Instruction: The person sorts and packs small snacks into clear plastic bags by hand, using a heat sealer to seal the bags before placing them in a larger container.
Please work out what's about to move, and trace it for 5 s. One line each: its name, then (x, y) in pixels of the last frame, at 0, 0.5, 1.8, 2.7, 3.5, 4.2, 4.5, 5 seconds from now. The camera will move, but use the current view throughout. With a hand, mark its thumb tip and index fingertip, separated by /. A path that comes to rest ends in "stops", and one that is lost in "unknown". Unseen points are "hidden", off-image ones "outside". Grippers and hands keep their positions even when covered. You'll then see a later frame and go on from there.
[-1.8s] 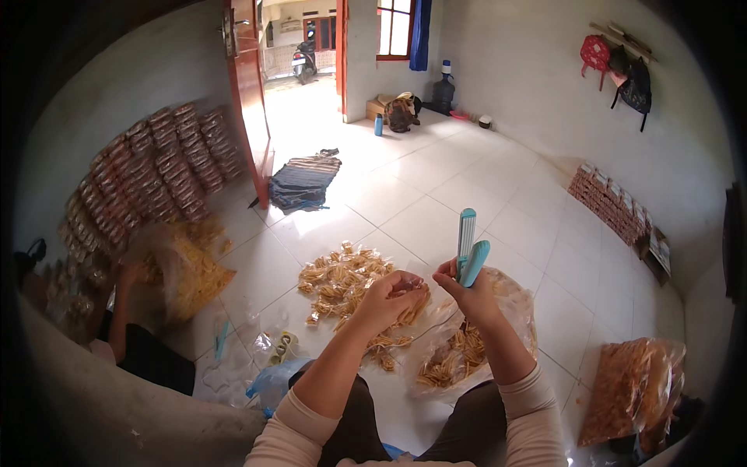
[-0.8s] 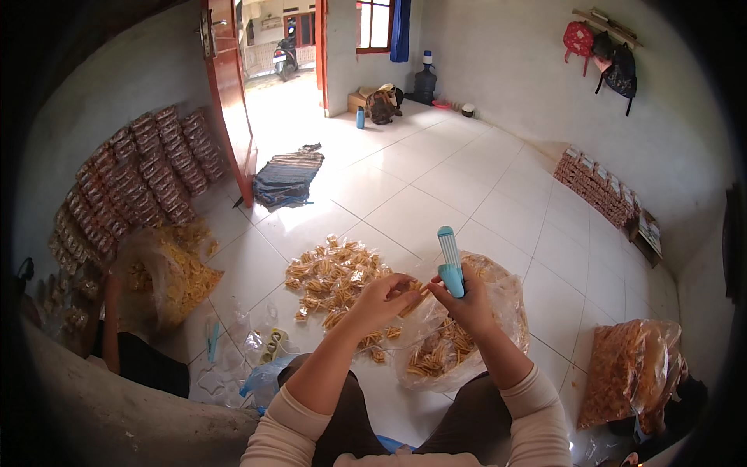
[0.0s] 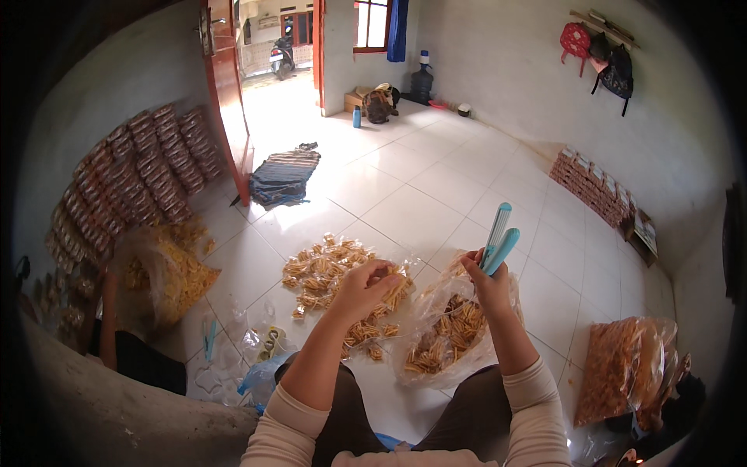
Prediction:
teal heat sealer: (497, 242) (478, 247) (436, 257) (431, 259) (430, 262) (443, 260) (452, 256) (451, 257)
small clear packet of snack sticks: (394, 284) (371, 269) (387, 273) (393, 279) (396, 288) (412, 306) stops
left hand: (398, 278)/(391, 267) (376, 265)/(371, 256) (386, 273)/(385, 263) (394, 282)/(393, 271) (398, 291)/(396, 281) (416, 308)/(413, 296) (417, 311)/(415, 298) (416, 314)/(417, 301)
right hand: (466, 261)/(475, 261) (451, 270)/(458, 269) (440, 281)/(439, 279) (440, 282)/(437, 285) (439, 282)/(436, 285) (435, 292)/(439, 282) (438, 288)/(444, 276) (439, 289)/(444, 273)

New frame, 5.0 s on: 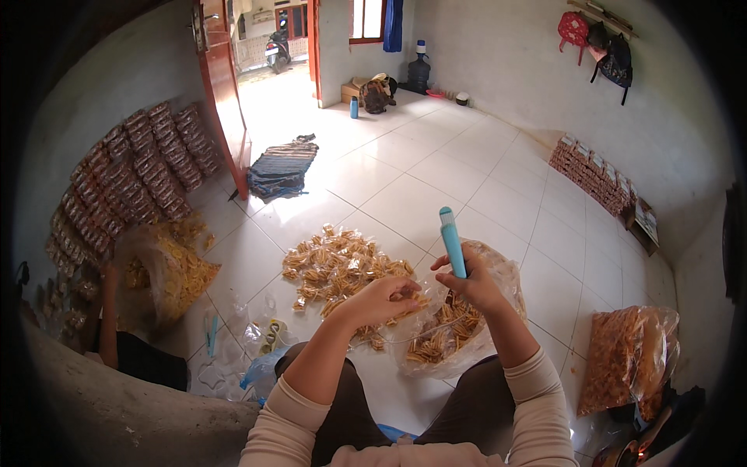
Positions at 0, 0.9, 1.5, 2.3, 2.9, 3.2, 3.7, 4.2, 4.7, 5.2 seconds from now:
teal heat sealer: (452, 244) (448, 247) (447, 250) (445, 247) (382, 345) (378, 376) (380, 379) (390, 381) stops
large clear bag of snack sticks: (460, 315) (460, 315) (460, 315) (460, 315) (460, 315) (460, 315) (460, 315) (484, 309) (482, 305) (469, 305)
left hand: (417, 303)/(418, 289) (418, 306)/(419, 294) (412, 298)/(412, 288) (371, 264)/(355, 246) (371, 277)/(364, 263) (367, 278)/(359, 265) (391, 302)/(386, 287) (396, 322)/(383, 314) (405, 322)/(393, 310) (410, 325)/(402, 309)
right hand: (440, 278)/(445, 260) (438, 282)/(442, 265) (438, 281)/(443, 268) (433, 277)/(443, 268) (391, 365)/(399, 351) (376, 389)/(390, 382) (388, 394)/(392, 385) (428, 315)/(434, 312) (389, 323)/(396, 308) (417, 328)/(422, 322)

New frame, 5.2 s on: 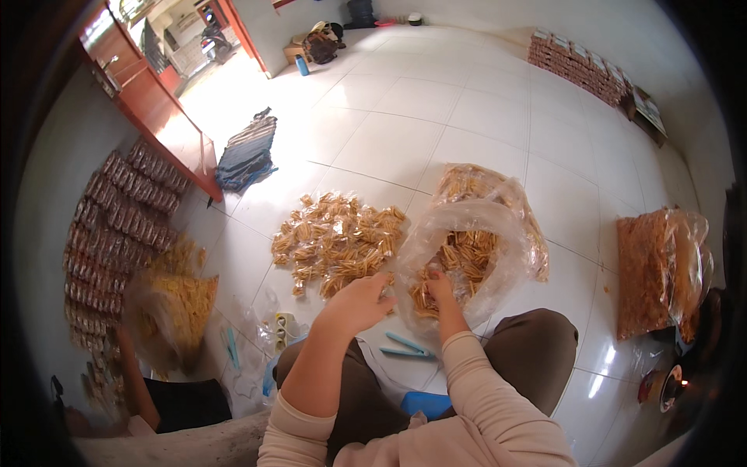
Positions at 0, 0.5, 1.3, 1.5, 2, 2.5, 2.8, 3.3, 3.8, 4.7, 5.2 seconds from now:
left hand: (396, 299)/(386, 280) (408, 293)/(399, 275) (403, 285)/(397, 266) (401, 288)/(395, 266) (395, 277)/(391, 258) (387, 283)/(389, 265) (393, 279)/(395, 263) (392, 277)/(396, 261) (386, 279)/(388, 261) (399, 282)/(397, 264) (431, 261)/(425, 233)
right hand: (425, 279)/(430, 270) (430, 282)/(432, 282) (448, 259)/(447, 265) (447, 266)/(448, 270) (435, 269)/(432, 271) (457, 244)/(452, 245) (453, 253)/(461, 244) (451, 256)/(447, 258) (456, 263)/(448, 253) (442, 298)/(448, 291) (444, 253)/(443, 249)

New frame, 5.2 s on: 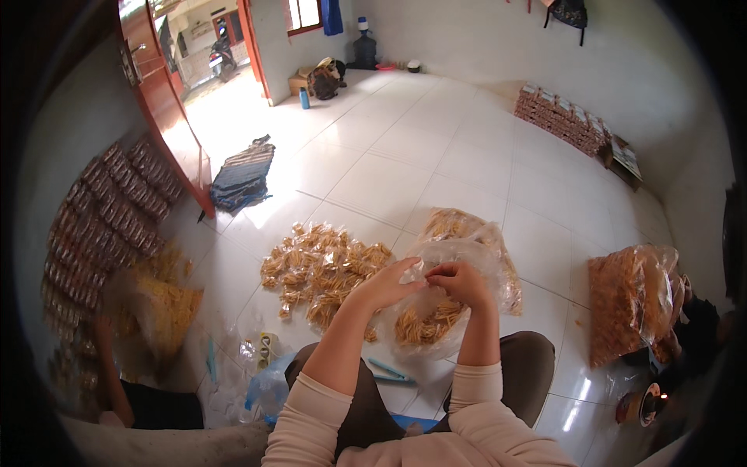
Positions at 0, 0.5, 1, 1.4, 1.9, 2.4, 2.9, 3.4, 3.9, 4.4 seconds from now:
small clear plastic bag: (414, 276) (451, 279) (470, 296) (473, 308) (435, 260) (437, 273) (445, 272) (415, 254) (391, 263) (384, 270)
left hand: (421, 285)/(415, 262) (444, 271)/(445, 268) (474, 327)/(472, 308) (469, 322)/(466, 313) (438, 269)/(432, 267) (432, 278)/(427, 278) (449, 280)/(456, 243) (423, 261)/(422, 236) (397, 268)/(393, 252) (391, 276)/(388, 261)
right hand: (431, 280)/(430, 277) (468, 280)/(465, 276) (479, 306)/(479, 309) (482, 319)/(480, 316) (456, 263)/(457, 255) (447, 277)/(441, 273) (446, 276)/(452, 271) (442, 303)/(446, 298) (442, 286)/(443, 282) (444, 285)/(446, 279)

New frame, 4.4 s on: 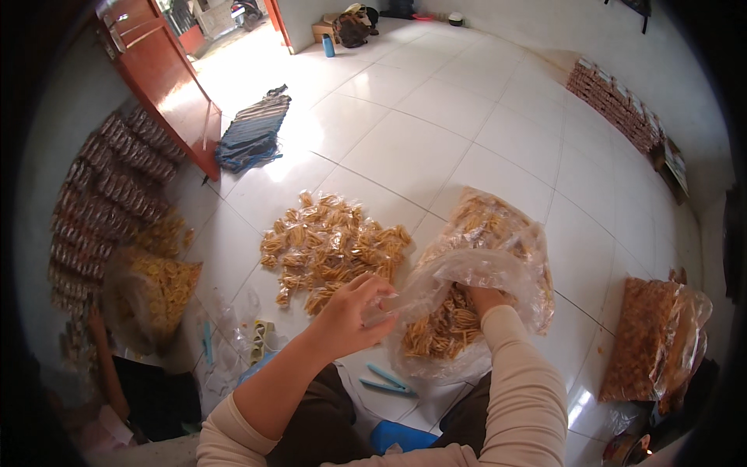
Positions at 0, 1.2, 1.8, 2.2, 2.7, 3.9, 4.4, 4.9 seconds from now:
small clear plastic bag: (385, 307) (377, 317) (378, 312) (393, 311) (423, 320) (428, 330) (429, 338) (433, 337)
handful of yellow snack sticks: hidden hidden hidden (465, 290) (458, 325) (436, 338) (427, 345) (427, 344)
left hand: (394, 316)/(393, 294) (385, 324)/(386, 303) (384, 323)/(383, 296) (388, 329)/(388, 294) (421, 335)/(409, 293) (431, 343)/(419, 299) (432, 346)/(427, 305) (440, 349)/(430, 305)
right hand: (468, 291)/(471, 283) (459, 290)/(462, 274) (457, 289)/(457, 276) (466, 295)/(466, 285) (474, 328)/(472, 315) (450, 333)/(448, 325) (440, 336)/(437, 326) (439, 334)/(442, 315)

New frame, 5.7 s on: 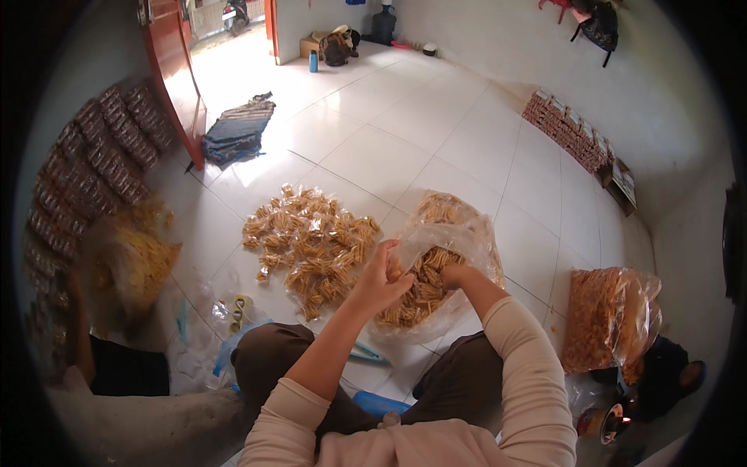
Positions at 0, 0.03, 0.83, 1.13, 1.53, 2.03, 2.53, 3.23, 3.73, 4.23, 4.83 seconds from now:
small clear plastic bag: (398, 265) (399, 263) (405, 261) (408, 262) (410, 264) (407, 262) (391, 257) (406, 263) (408, 261) (413, 267) (414, 257)
handful of yellow snack sticks: hidden hidden hidden hidden hidden hidden (424, 272) (438, 242) (429, 256) (421, 265) (407, 269)

